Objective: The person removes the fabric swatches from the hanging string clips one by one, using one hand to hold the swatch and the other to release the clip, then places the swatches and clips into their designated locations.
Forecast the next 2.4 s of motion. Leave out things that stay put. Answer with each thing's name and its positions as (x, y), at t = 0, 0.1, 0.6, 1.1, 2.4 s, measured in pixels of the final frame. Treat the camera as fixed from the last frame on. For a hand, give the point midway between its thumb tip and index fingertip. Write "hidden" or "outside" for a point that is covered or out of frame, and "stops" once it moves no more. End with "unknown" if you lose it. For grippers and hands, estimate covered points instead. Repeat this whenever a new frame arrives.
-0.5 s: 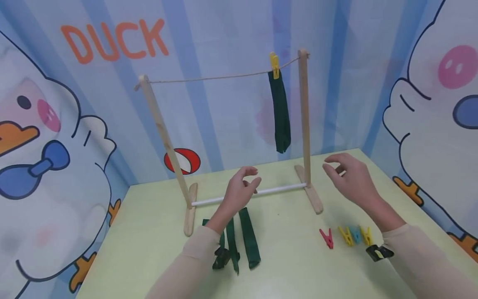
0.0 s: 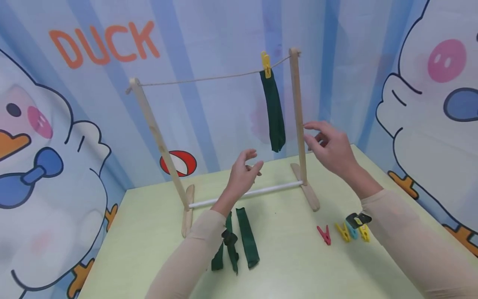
left hand: (257, 154) (258, 151) (262, 139) (263, 133) (275, 136)
right hand: (298, 133) (295, 127) (285, 91) (277, 72) (264, 61)

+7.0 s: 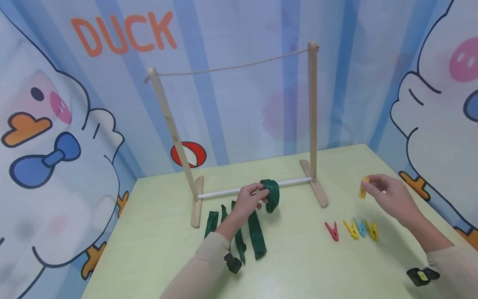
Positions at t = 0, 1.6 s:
dark green fabric swatch: (272, 194) (269, 223)
yellow clothespin: (364, 188) (383, 226)
left hand: (266, 187) (263, 226)
right hand: (354, 179) (370, 219)

